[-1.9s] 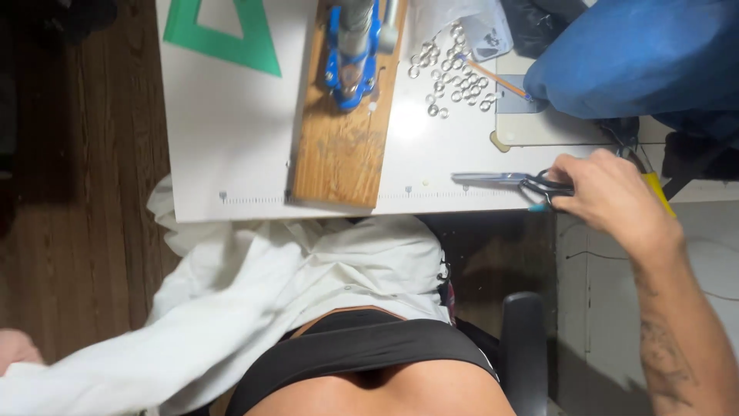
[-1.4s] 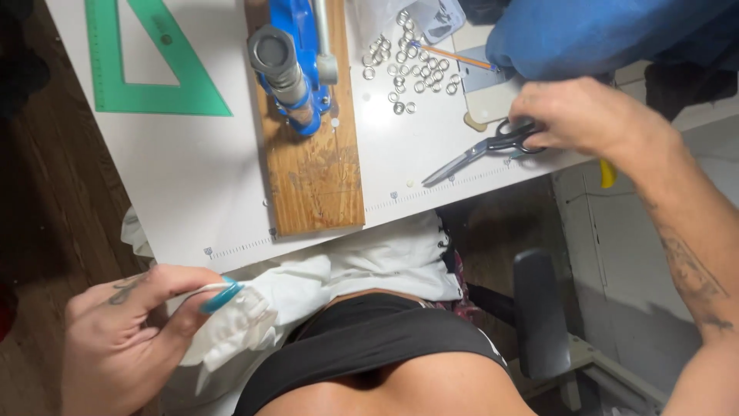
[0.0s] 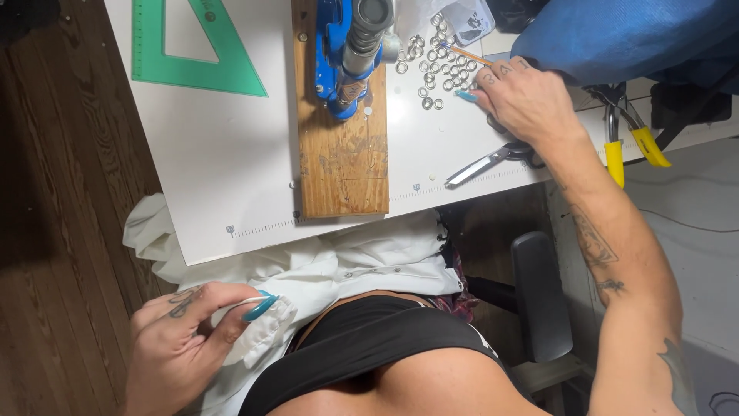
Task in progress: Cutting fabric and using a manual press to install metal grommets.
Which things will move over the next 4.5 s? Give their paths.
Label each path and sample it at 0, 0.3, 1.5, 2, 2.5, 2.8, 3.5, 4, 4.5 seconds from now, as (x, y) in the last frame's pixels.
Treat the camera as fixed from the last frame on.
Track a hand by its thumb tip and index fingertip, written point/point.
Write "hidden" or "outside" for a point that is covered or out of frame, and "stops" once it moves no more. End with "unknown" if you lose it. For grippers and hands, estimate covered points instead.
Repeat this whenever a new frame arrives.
white garment: (309, 275) (301, 274) (321, 287) (343, 278) (338, 274) stops
left hand: (254, 307)/(252, 290) (257, 306)/(255, 290) (277, 299)/(277, 287) (283, 301)/(277, 293) (252, 288)/(247, 283) (250, 290)/(244, 286) (246, 299)/(241, 295) (241, 302)/(237, 299) (239, 303)/(237, 305)
right hand: (475, 93)/(494, 80) (460, 107)/(473, 98) (464, 125)/(477, 105) (444, 143)/(459, 131) (454, 160)/(459, 113) (454, 145)/(455, 108) (446, 48)/(439, 35) (474, 79)/(448, 63) (521, 126)/(513, 105)

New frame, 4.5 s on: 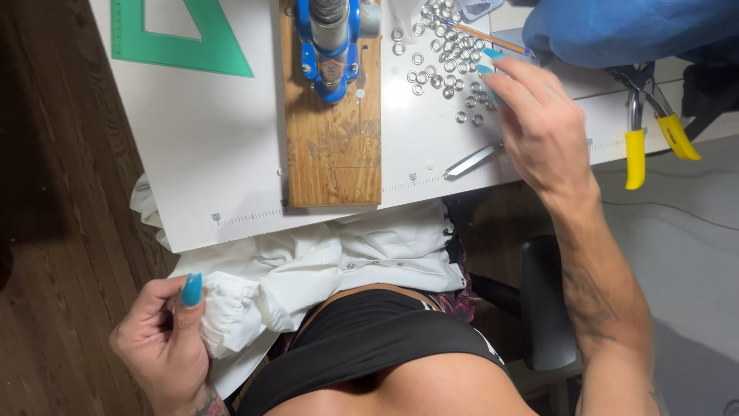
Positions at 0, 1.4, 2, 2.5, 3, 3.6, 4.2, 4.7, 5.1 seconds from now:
white garment: (303, 263) (290, 257) (288, 251) (287, 256) (284, 261) (291, 258) (288, 257) (284, 257) (289, 262)
left hand: (195, 284)/(196, 286) (194, 277)/(196, 279) (187, 271)/(187, 274) (189, 274)/(190, 274) (184, 280)/(183, 277) (180, 280)/(183, 282) (177, 281)/(176, 281) (173, 282)/(173, 282) (207, 268)/(207, 258)
right hand: (502, 102)/(490, 77) (398, 148)/(421, 80) (439, 92)/(453, 51) (443, 32)/(438, 16) (433, 25)/(430, 17) (446, 40)/(438, 23) (423, 35)/(420, 17) (459, 53)/(460, 44) (420, 168)/(417, 149)

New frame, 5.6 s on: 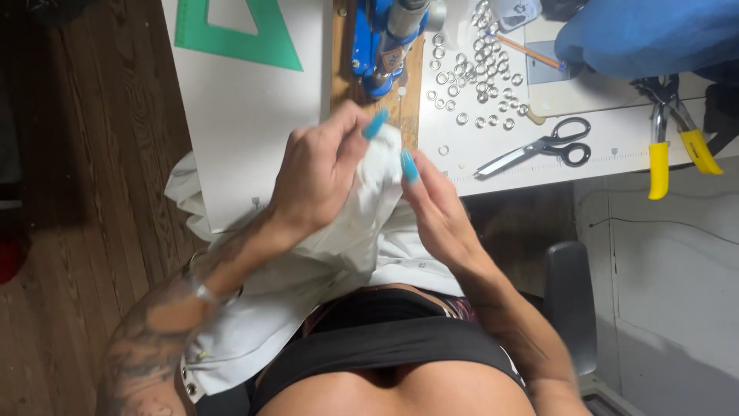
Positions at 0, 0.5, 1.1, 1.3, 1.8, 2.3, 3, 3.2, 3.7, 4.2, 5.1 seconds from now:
white garment: (329, 248) (344, 230) (343, 231) (325, 253) (320, 260) (333, 242) (345, 229) (345, 225) (347, 227) (344, 230) (350, 225)
left hand: (373, 134)/(375, 132) (367, 65)/(359, 82) (358, 116)/(358, 115) (353, 190)/(345, 186) (360, 205)/(350, 197) (361, 116)/(363, 115) (374, 57)/(366, 66) (378, 76)/(377, 36) (399, 76)/(405, 57) stops
right hand: (409, 173)/(388, 163) (421, 78)/(410, 100) (409, 121)/(410, 126) (412, 133)/(420, 109) (389, 68)/(394, 58) (434, 112)/(434, 95) (417, 71)/(415, 95) (420, 72)/(415, 91) (425, 74)/(415, 94) (421, 75)/(411, 94) (445, 195)/(453, 165)

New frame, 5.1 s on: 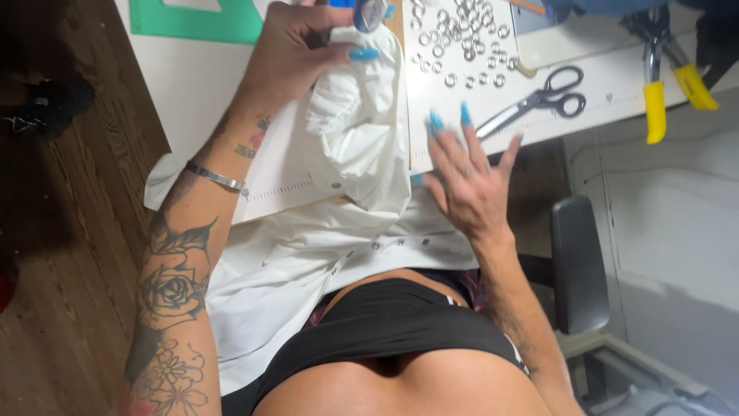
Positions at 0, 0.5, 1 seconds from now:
right hand: (429, 171)/(433, 139) (460, 91)/(463, 69) (398, 100)/(405, 77)

